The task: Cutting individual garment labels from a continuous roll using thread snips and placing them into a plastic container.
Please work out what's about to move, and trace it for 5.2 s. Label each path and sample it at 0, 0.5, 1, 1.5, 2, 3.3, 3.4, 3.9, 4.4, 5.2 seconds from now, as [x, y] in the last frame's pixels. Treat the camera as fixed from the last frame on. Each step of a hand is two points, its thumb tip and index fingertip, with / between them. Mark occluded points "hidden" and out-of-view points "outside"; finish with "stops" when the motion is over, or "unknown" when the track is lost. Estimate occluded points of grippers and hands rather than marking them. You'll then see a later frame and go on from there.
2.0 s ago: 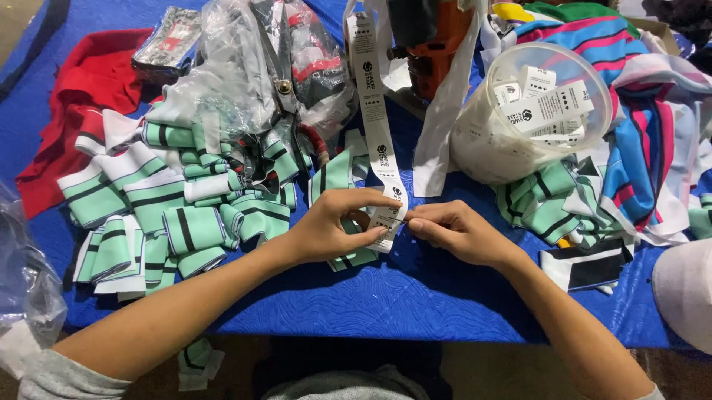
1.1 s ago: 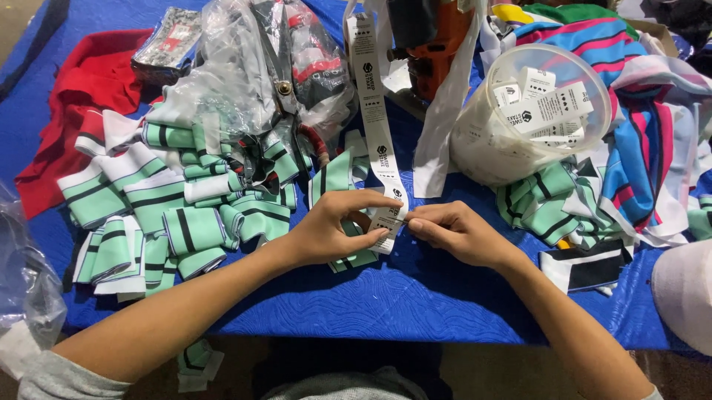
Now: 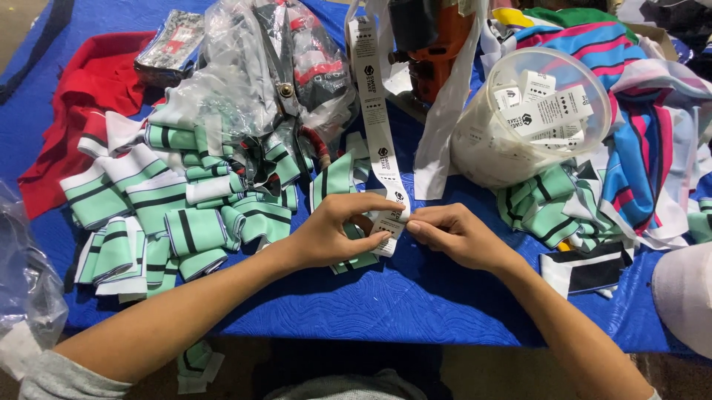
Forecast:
red and black thread snips: [404, 221] [404, 221] [403, 221] [402, 221] [403, 221] [418, 198] [433, 202] stops
short white garment label: hidden hidden hidden hidden hidden [374, 209] [378, 209] [399, 200] [549, 114] [535, 115]
left hand: [389, 233]/[406, 203] [389, 235]/[407, 205] [388, 235]/[406, 205] [388, 236]/[406, 206] [389, 235]/[407, 205] [376, 205]/[380, 161] [381, 210]/[386, 165] [376, 205]/[387, 166] [386, 236]/[391, 186] [383, 217]/[384, 169]
right hand: [407, 224]/[413, 251] [407, 223]/[409, 249] [405, 223]/[410, 250] [404, 224]/[412, 253] [404, 222]/[419, 251] [414, 200]/[417, 171] [414, 216]/[421, 218] [418, 222]/[412, 214] [543, 110]/[543, 117] [384, 226]/[398, 240]

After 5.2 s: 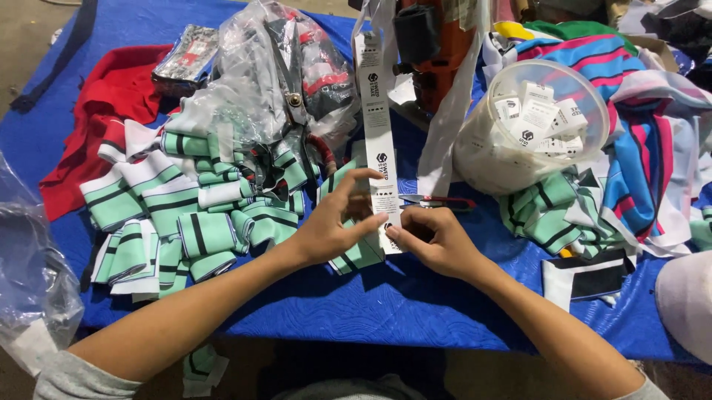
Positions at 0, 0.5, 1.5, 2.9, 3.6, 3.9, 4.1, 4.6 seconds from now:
continuous white printed label strip: [380, 153] [375, 156] [378, 175] [374, 174] [371, 175] [376, 177] [380, 175] [384, 174]
red and black thread snips: [437, 202] [437, 202] [437, 202] [418, 202] [412, 193] [413, 208] [406, 208] [395, 216]
left hand: [387, 221]/[388, 175] [374, 201]/[368, 160] [379, 224]/[375, 165] [377, 218]/[380, 182] [372, 204]/[378, 172] [375, 204]/[384, 177] [376, 213]/[387, 182] [378, 222]/[391, 188]
right hand: [388, 231]/[402, 244] [379, 253]/[394, 251] [393, 244]/[401, 261] [431, 216]/[425, 195] [431, 197]/[408, 195] [427, 210]/[406, 207] [426, 216]/[406, 204] [405, 225]/[387, 213]

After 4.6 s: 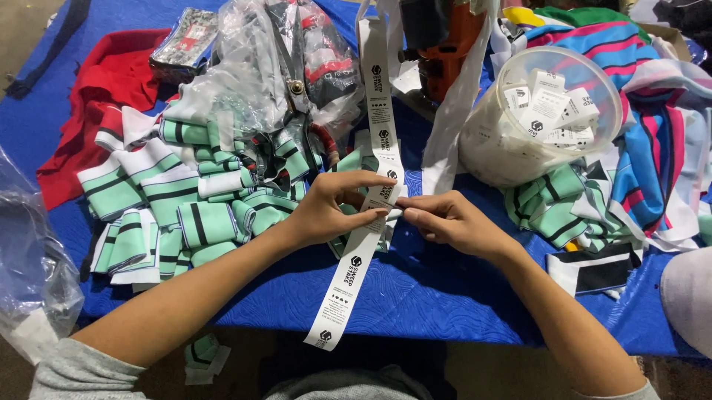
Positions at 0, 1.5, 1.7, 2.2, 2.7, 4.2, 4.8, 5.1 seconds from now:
right hand: [409, 217]/[390, 204] [401, 213]/[404, 238] [401, 214]/[407, 240] [402, 215]/[387, 222] [404, 213]/[386, 216] [396, 212]/[407, 238] stops

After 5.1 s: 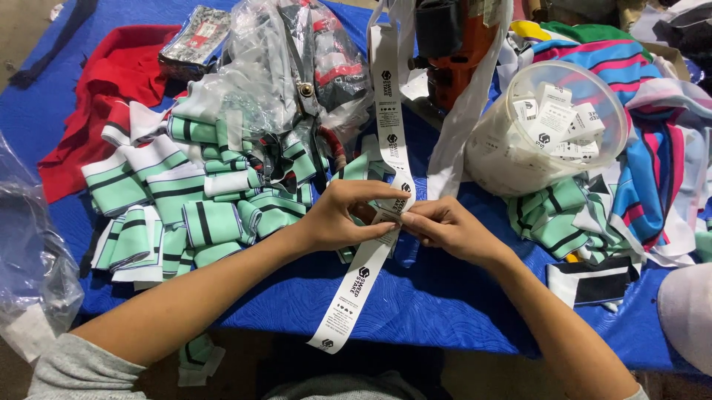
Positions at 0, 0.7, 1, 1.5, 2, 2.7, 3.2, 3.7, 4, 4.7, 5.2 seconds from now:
continuous white printed label strip: [397, 167] [398, 167] [398, 166] [391, 156] [385, 124] [390, 133] [394, 153] [396, 164] [387, 158] [386, 138] [384, 143]
red and black thread snips: [399, 216] [400, 216] [399, 215] [404, 203] [441, 205] [441, 205] [441, 205] [441, 205] [441, 205] [436, 204] [433, 203]
long white garment label piece: hidden hidden hidden [354, 285] [359, 260] [417, 210] [498, 136] [556, 111] stops
left hand: [393, 225]/[410, 193] [395, 225]/[412, 192] [394, 225]/[411, 192] [390, 212]/[402, 176] [379, 184]/[383, 146] [385, 192]/[396, 176] [400, 265]/[420, 236] [405, 298]/[428, 287] [394, 233]/[408, 211] [383, 200]/[385, 191] [381, 197]/[386, 170]
right hand: [399, 217]/[418, 244] [400, 217]/[416, 245] [400, 218]/[413, 244] [409, 212]/[395, 210] [411, 209]/[422, 209] [440, 188]/[437, 177] [546, 120]/[568, 117] [603, 78]/[595, 65] [550, 103]/[555, 107] [396, 222]/[394, 216] [417, 201]/[418, 181]

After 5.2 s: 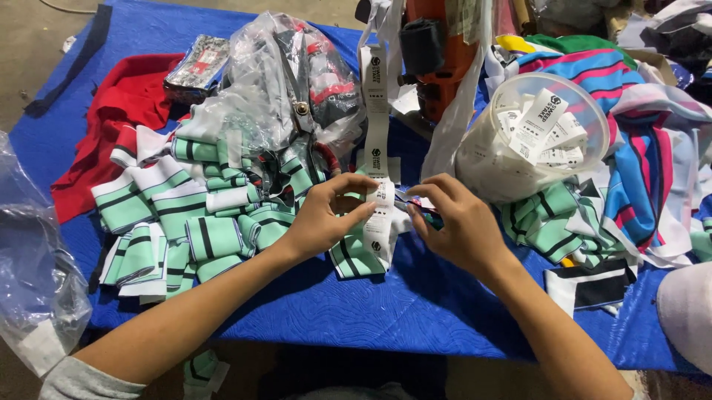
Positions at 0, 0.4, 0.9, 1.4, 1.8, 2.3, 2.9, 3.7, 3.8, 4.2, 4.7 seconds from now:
continuous white printed label strip: [376, 156] [379, 153] [378, 154] [378, 151] [377, 154] [382, 158] [390, 162] stops
red and black thread snips: [421, 211] [413, 201] [436, 176] [412, 197] [414, 213] [410, 214] [402, 224] stops
left hand: [375, 207]/[378, 182] [367, 201]/[375, 182] [375, 209]/[380, 190] [375, 206]/[375, 170] [373, 201]/[377, 178] [381, 222]/[387, 186] [387, 231]/[399, 197] stops
right hand: [409, 211]/[410, 191] [417, 212]/[417, 196] [447, 183]/[438, 184] [428, 197]/[421, 222] [424, 205]/[419, 232] [417, 217]/[418, 243] [401, 224]/[416, 251] [402, 224]/[428, 253] [402, 223]/[427, 254] [402, 224]/[425, 254] [402, 225]/[418, 255]

